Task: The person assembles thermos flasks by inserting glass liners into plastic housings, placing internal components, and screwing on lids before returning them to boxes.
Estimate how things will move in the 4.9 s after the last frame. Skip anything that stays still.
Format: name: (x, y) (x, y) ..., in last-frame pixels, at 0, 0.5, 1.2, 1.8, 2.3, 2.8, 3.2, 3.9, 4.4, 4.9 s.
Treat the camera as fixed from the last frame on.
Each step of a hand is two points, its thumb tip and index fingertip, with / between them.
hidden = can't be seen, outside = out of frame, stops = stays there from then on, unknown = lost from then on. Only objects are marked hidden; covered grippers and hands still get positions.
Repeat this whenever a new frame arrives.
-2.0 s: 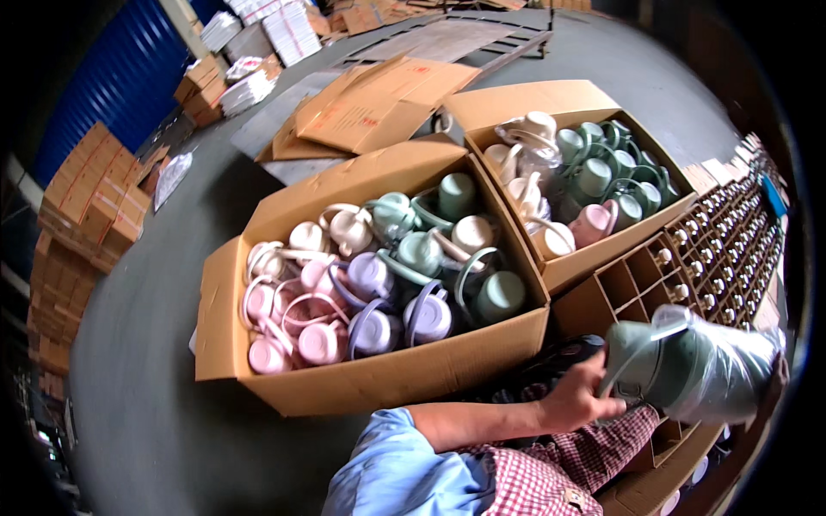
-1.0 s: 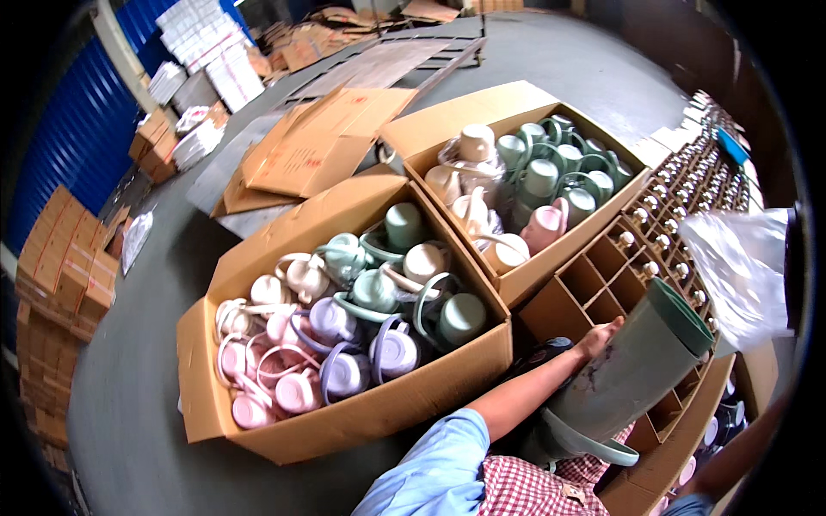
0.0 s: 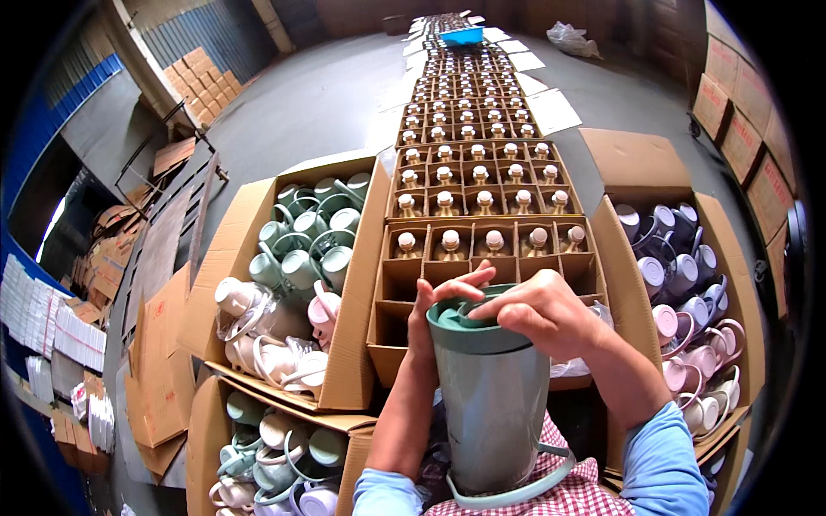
green thermos housing: (493, 406) (472, 398) (472, 398) (472, 398) (472, 398) (475, 395) (480, 405) (487, 391) stops
green screw-on base cap: (478, 322) (466, 313) (459, 317) (394, 265) (386, 256) (338, 325) (349, 289) (380, 280) (478, 321) (458, 323)
silver glass liner: (493, 244) (493, 244) (493, 244) (495, 246) (456, 195) (467, 285) (465, 331) (472, 343) hidden hidden
left hand: (412, 279)/(479, 299) (278, 328)/(301, 306) (388, 308)/(432, 283) (361, 261)/(377, 248) (428, 251)/(454, 239) (395, 308)/(425, 270) (392, 292)/(425, 284) (359, 310)/(328, 281) (485, 346)/(471, 312) (429, 349)/(441, 317)
right hand: (491, 318)/(477, 315) (724, 226)/(709, 186) (476, 247)/(468, 279) (489, 252)/(485, 234) (455, 259)/(423, 242) (487, 293)/(452, 239) (459, 354)/(449, 300) (490, 284)/(472, 284) (492, 268)/(487, 289) (512, 251)/(473, 281)

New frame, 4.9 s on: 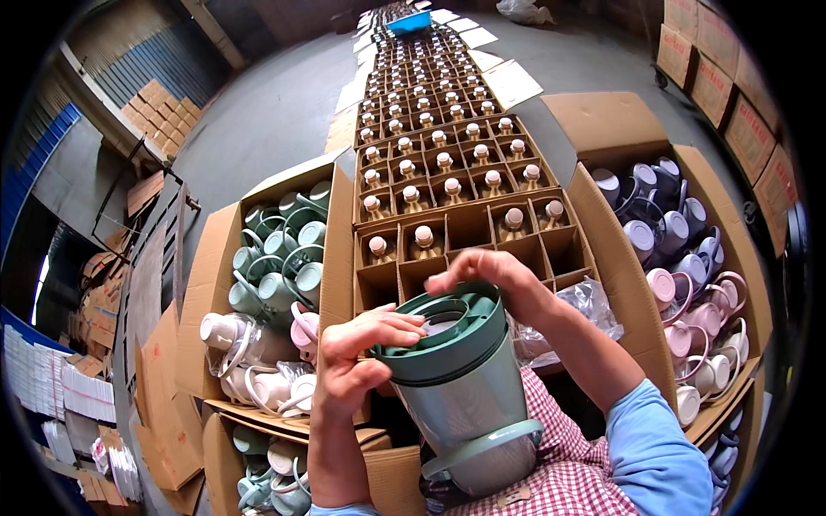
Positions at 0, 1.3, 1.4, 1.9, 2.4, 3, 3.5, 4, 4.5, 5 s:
green thermos housing: (470, 410) (470, 410) (470, 410) (470, 410) (470, 410) (476, 430) (473, 458) (515, 504) (470, 429) (470, 427)
green screw-on base cap: (441, 330) (482, 312) (463, 333) (463, 324) (452, 314) (461, 365) (443, 412) (527, 500) (451, 362) (443, 362)
left hand: (402, 379)/(414, 338) (501, 347)/(468, 326) (441, 371)/(439, 343) (466, 364)/(453, 336) (524, 345)/(494, 331) (434, 374)/(464, 365) (439, 386)/(427, 375) (504, 506)/(527, 496) (452, 357)/(422, 350) (428, 406)/(424, 382)
right hand: (485, 251)/(448, 287) (520, 229)/(436, 254) (534, 252)/(443, 290) (529, 236)/(434, 257) (496, 231)/(406, 266) (490, 246)/(471, 291) (429, 304)/(426, 337) (571, 390)/(546, 416) (443, 269)/(451, 295) (461, 308)/(462, 322)

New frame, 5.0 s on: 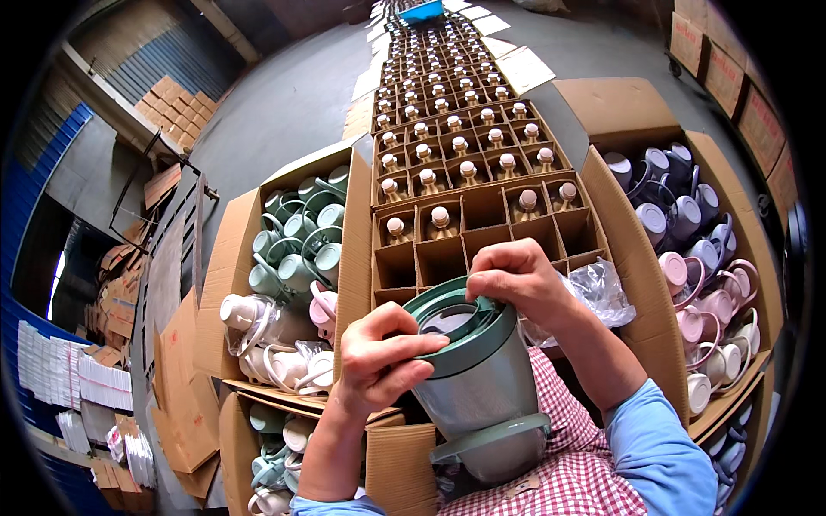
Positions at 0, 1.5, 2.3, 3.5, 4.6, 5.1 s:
green thermos housing: (480, 393) (483, 396) (497, 389) (523, 364) (576, 353) (754, 330)
clear plastic bag: (594, 297) (594, 297) (583, 299) (466, 281) (502, 212) hidden
green screw-on base cap: (454, 325) (459, 324) (472, 307) (432, 298) (456, 171) hidden
left hand: (439, 365)/(435, 343) (472, 367)/(454, 351) (403, 353)/(433, 331) (428, 359)/(447, 351) (426, 292)/(452, 264) (646, 426)/(642, 418)
right hand: (472, 274)/(473, 290) (469, 267)/(462, 277) (539, 268)/(542, 269) (585, 493)/(588, 478) (632, 471)/(628, 385) (693, 461)/(691, 392)

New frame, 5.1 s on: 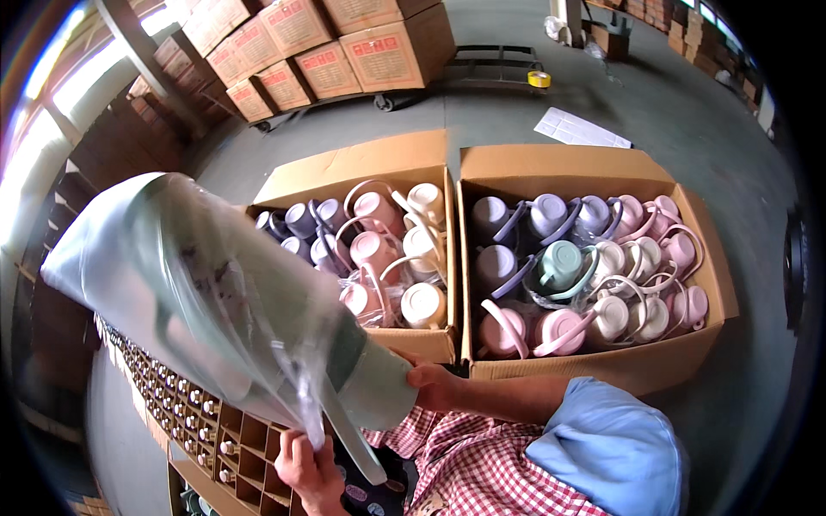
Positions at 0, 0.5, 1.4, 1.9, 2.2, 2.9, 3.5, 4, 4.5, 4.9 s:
green thermos housing: (265, 322) (351, 291) (329, 314) (326, 315) (329, 313) (307, 352) (302, 354) (282, 372) (238, 384) (383, 339)
clear plastic bag: (194, 284) (334, 259) (324, 289) (320, 290) (322, 290) (304, 329) (294, 331) (275, 349) (225, 359) (389, 328)
pink thermos housing: (503, 333) (503, 333) (503, 333) (503, 333) (503, 333) (513, 292) (490, 181) (319, 244) (334, 246) (334, 246)
clear plastic bag: hidden hidden hidden hidden hidden hidden hidden hidden (508, 303) (498, 122)
left hand: (326, 437)/(315, 440) (383, 376)/(362, 368) (307, 393)/(303, 383) (306, 393)/(301, 382) (304, 392)/(301, 380) (270, 439)/(264, 436) (272, 443)/(267, 443) (250, 474)/(249, 464) (226, 496)/(206, 480) (312, 485)/(265, 471)
right hand: (409, 376)/(365, 351) (392, 352)/(392, 334) (508, 249)/(509, 234) (511, 229)/(511, 213) (515, 276)/(502, 262) (569, 253)/(568, 243) (611, 80)/(544, 42) (342, 273)/(342, 263) (507, 310)/(504, 312) (468, 190)/(460, 180)

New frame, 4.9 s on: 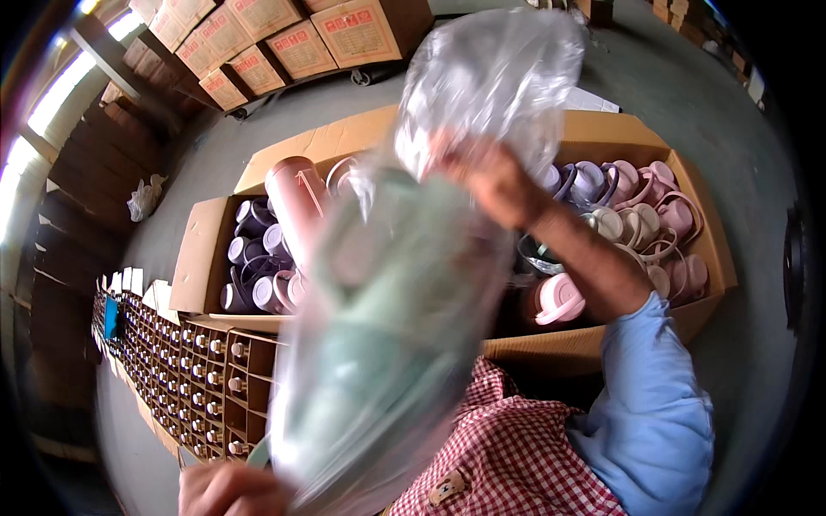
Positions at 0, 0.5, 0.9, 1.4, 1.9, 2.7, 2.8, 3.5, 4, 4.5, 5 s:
green thermos housing: (381, 342) (501, 320) (519, 256) (540, 257) (510, 261) (515, 319) (515, 322) (507, 311) (502, 302) stops
clear plastic bag: (387, 329) (550, 300) (555, 265) (558, 259) (515, 218) hidden hidden hidden hidden hidden hidden
clear plastic bag: (490, 90) (530, 199) (534, 226) (549, 216) (546, 180) (497, 221) (500, 225) (454, 286) (406, 261) (417, 294) (417, 294)
pink thermos housing: (558, 299) (558, 299) (558, 299) (558, 299) (558, 299) (558, 299) (558, 299) (561, 303) (563, 305) (621, 239) (298, 281)
left hand: (323, 505)/(273, 497) (499, 218)/(510, 188) (524, 193)/(538, 173) (545, 269)/(567, 224) (457, 279)/(453, 244) (439, 344)/(435, 317) (436, 346)/(432, 321) (371, 269)/(378, 265) (315, 278)/(284, 234) (330, 358)/(289, 301) (279, 363)/(281, 338)
right hand: (461, 164)/(451, 154) (492, 223)/(481, 215) (501, 243)/(493, 230) (569, 241)/(567, 220) (551, 228)/(543, 176) (498, 287)/(506, 290) (498, 290)/(504, 292) (533, 320)/(498, 294) (567, 308)/(557, 297) (679, 156)/(663, 146) (477, 117)/(461, 127)

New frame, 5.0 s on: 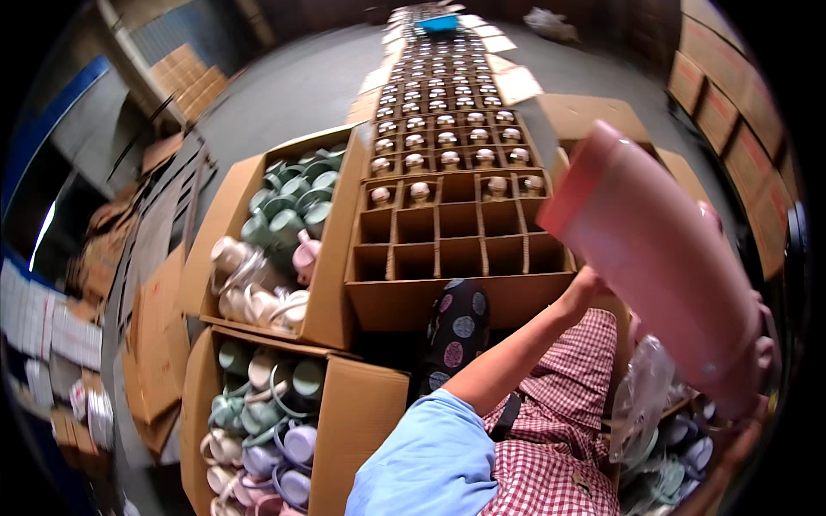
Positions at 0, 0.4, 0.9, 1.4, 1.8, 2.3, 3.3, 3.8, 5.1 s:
pink thermos housing: (658, 264) (481, 281) (448, 339) (423, 326) (423, 326) (423, 326) (423, 326) (423, 326) (473, 321)
pink screw-on base cap: (574, 177) (438, 163) (489, 217) (442, 217) (442, 217) (482, 167) (440, 138) (426, 170) (367, 165)
silver glass liner: (497, 188) (497, 188) (497, 188) (497, 188) (497, 188) (497, 188) (501, 189) (482, 167) (449, 208)
left hand: (610, 266)/(623, 261) (404, 246)/(424, 239) (419, 241)/(428, 242) (356, 188)/(361, 194) (398, 179)/(401, 187) (444, 110)/(444, 125) (429, 152)/(418, 106) (411, 178)/(428, 176) (391, 173)/(423, 169)
right hand: (765, 401)/(757, 387) (561, 403)/(545, 421) (396, 228)/(434, 230) (467, 181)/(458, 172) (494, 159)/(489, 148) (540, 143)/(539, 142) (494, 200)/(494, 184) (493, 166)/(483, 143) (463, 233)/(465, 215)

